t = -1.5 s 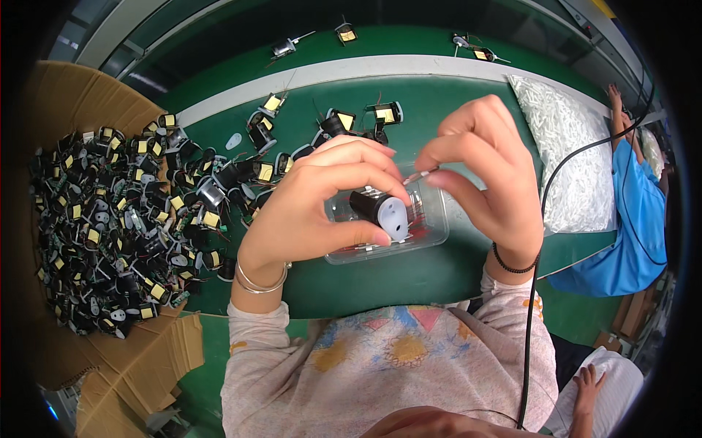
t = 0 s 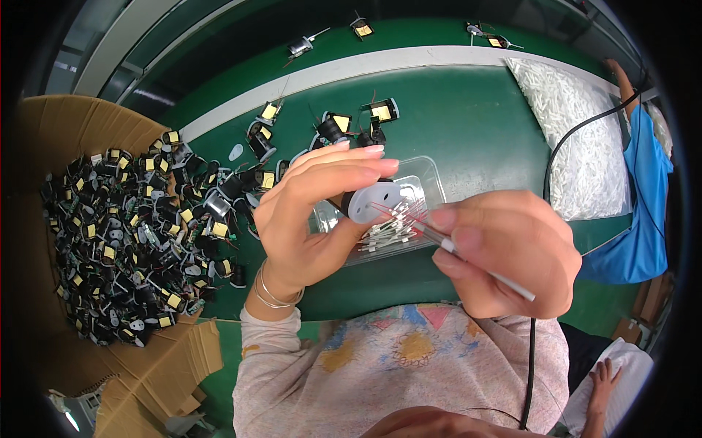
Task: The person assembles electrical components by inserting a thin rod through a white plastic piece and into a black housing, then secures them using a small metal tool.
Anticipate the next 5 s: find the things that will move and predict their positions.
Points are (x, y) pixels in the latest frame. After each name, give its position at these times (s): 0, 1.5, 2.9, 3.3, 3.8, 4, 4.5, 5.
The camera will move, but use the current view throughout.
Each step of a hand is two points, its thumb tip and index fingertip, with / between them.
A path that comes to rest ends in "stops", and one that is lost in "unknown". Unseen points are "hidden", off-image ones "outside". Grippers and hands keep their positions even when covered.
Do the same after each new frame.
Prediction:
black housing with white cap: (367, 203) (361, 204) (281, 67) stops
black housing with white cap: (383, 111) (383, 111) (383, 111) (390, 93) (296, 150) (287, 186) (345, 200) (378, 215)
thin white rod with red wires: (461, 251) (390, 204) (302, 57) stops
thin white rod with red wires: hidden hidden hidden hidden (391, 198) (376, 172) (347, 146) (417, 146)
left hand: (393, 200)/(368, 166) (364, 212)/(347, 197) (329, 81)/(320, 70) (399, 101)/(392, 84) (311, 155)/(296, 120) (314, 217)/(304, 158) (356, 237)/(360, 179) (384, 249)/(396, 199)
right hand: (441, 237)/(467, 222) (434, 223)/(414, 190) (442, 132)/(437, 91) (406, 201)/(395, 194) (410, 190)/(396, 179) (393, 174)/(375, 167) (369, 194)/(353, 169) (407, 158)/(402, 137)

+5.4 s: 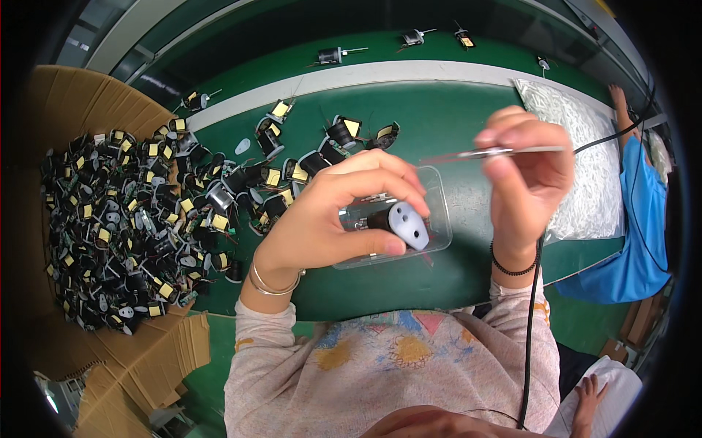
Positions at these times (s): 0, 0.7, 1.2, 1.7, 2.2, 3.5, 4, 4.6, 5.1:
black housing with white cap: (399, 224) (427, 192) (430, 185) (435, 187) (440, 190) (433, 184) (410, 193) (312, 43) (273, 71)
black housing with white cap: (344, 131) (344, 131) (344, 131) (344, 131) (344, 131) (344, 131) (344, 131) (344, 131) (350, 112)
thin white rod with red wires: (499, 152) (504, 225) (494, 226) (489, 242) (492, 246) (555, 170) (500, 212) (331, 43) (297, 63)
left hand: (409, 259)/(419, 210) (411, 203)/(395, 172) (391, 191)/(389, 174) unknown
right hand: (481, 159)/(506, 136) (462, 231)/(499, 224) (443, 242)/(478, 239) (437, 252)/(475, 254) (436, 253)/(471, 260) (445, 206)/(436, 185) (427, 177)/(430, 171) (428, 161)/(428, 126) (404, 218)/(393, 215)

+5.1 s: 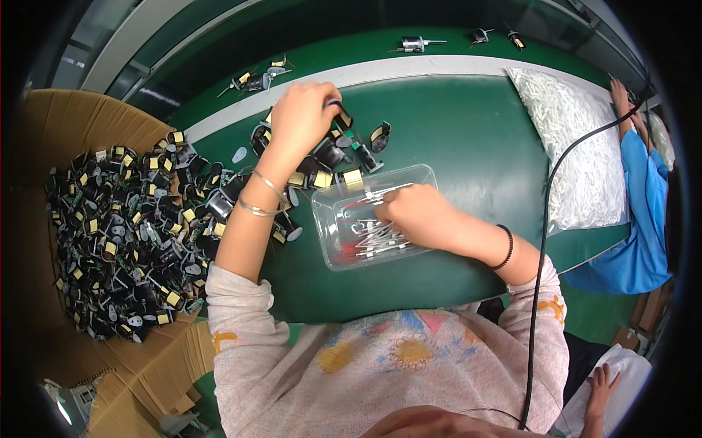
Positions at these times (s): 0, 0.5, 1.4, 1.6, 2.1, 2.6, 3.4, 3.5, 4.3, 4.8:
black housing with white cap: (339, 115) (318, 142) (372, 214) (354, 182) (362, 185) (375, 189) (376, 180) stops
thin white rod with red wires: hidden (149, 304) (409, 128) (457, 166) (454, 187) (464, 179) (439, 235) (441, 235) (440, 227) (426, 234)
left hand: (331, 107)/(328, 99) (316, 136)/(319, 110) (392, 251)/(395, 193) (388, 205)/(361, 155) (390, 201)/(351, 168) (389, 204)/(355, 172) (379, 192)/(341, 167) (379, 192)/(341, 167) (377, 190)/(338, 167) (374, 192)/(335, 169)
right hand: (402, 217)/(390, 214) (410, 141)/(399, 125) (447, 146)/(477, 120) (473, 174)/(504, 151) (452, 198)/(489, 178) (451, 196)/(481, 171) (421, 239)/(445, 230) (422, 239)/(446, 229) (414, 229)/(440, 226) (408, 235)/(435, 231)

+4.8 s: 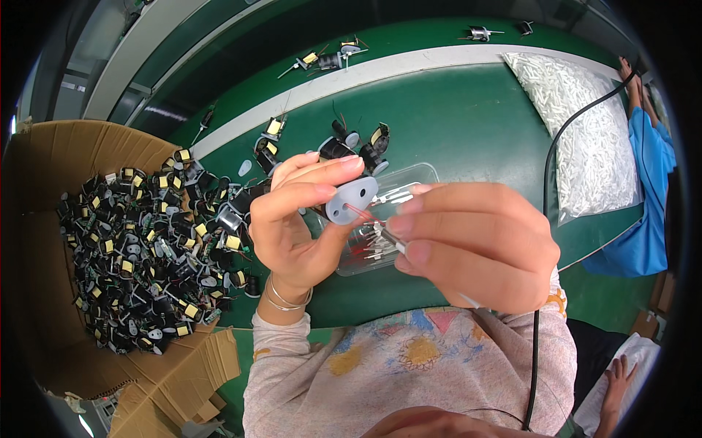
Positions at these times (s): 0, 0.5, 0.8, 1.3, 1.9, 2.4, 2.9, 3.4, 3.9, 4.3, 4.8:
black housing with white cap: (348, 199) (348, 200) (358, 207) (346, 209) (312, 225) (267, 68) (275, 89) stops
black housing with white cap: (378, 136) (378, 136) (378, 136) (378, 136) (378, 136) (378, 136) (367, 138) (350, 142) (351, 137) (291, 127) (375, 181)
thin white rod with red wires: (401, 249) (404, 241) (393, 228) (373, 210) (288, 252) (290, 54) (295, 84) stops
thin white rod with red wires: hidden hidden hidden hidden hidden hidden hidden (422, 158) (415, 140) (415, 116) (410, 126)
left hand: (368, 199)/(321, 182) (367, 200)/(320, 181) (371, 205)/(330, 186) (364, 217)/(339, 194) (361, 214)/(331, 196) (280, 68)/(274, 63) (399, 141)/(394, 129) (348, 130)/(351, 102) (375, 163)/(321, 108) (302, 138)/(310, 101) (371, 203)/(386, 163)
right hand: (401, 243)/(422, 240) (405, 234)/(420, 230) (402, 223)/(408, 220) (414, 211)/(399, 192) (397, 194)/(380, 189) (418, 127)/(431, 55) (408, 216)/(392, 211) (412, 181)/(411, 165) (430, 130)/(406, 122) (429, 111)/(412, 109) (397, 137)/(398, 123)

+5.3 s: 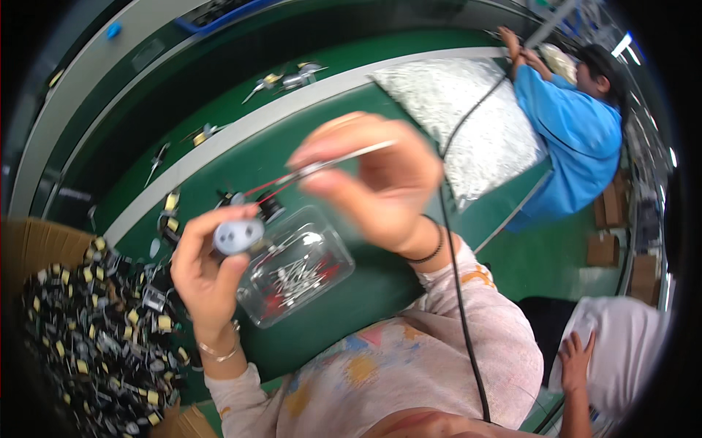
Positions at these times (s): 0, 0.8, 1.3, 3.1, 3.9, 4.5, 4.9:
black housing with white cap: (238, 235) (259, 249) hidden (252, 256) (236, 263) (188, 141) (152, 153)
thin white rod with red wires: (320, 166) (306, 218) (316, 234) (281, 277) (264, 249) (216, 117) (167, 137)
left hand: (250, 253)/(239, 212) (280, 245)/(244, 230) unknown
right hand: (303, 179)/(310, 153) (318, 214)/(319, 189) (318, 228)/(320, 208) (297, 276)/(293, 269) (293, 232)/(275, 231) (268, 143)/(271, 86) (289, 227)/(280, 215)

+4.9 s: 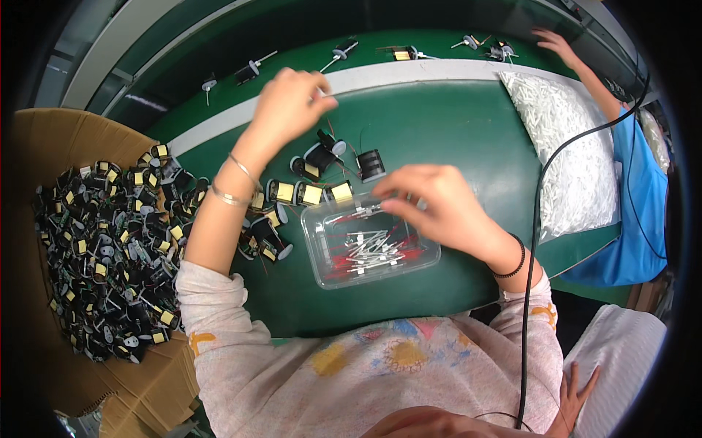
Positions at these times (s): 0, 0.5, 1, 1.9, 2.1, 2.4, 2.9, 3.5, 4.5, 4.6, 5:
black housing with white cap: (331, 143) (310, 135) (268, 170) (294, 242) (348, 236) (357, 251) (356, 223) (358, 224) (350, 224) stops
thin white rod with red wires: hidden hidden hidden (384, 179) (386, 191) (405, 209) (486, 219) (442, 261) (411, 282) stops
left hand: (324, 99)/(321, 85) (300, 113)/(315, 110) (285, 180)/(268, 137) (315, 272)/(301, 214) (358, 266)/(353, 216) (362, 282)/(368, 235) (386, 241)/(362, 195) (384, 221)/(361, 202) (375, 215)/(350, 200) stops
right hand: (392, 195)/(387, 180) (379, 215)/(374, 208) (372, 217)/(378, 207) (412, 174)/(417, 165) (412, 182)/(414, 172) (396, 208)/(399, 182) (462, 231)/(498, 192) (414, 266)/(450, 236) (399, 280)/(429, 272) stops

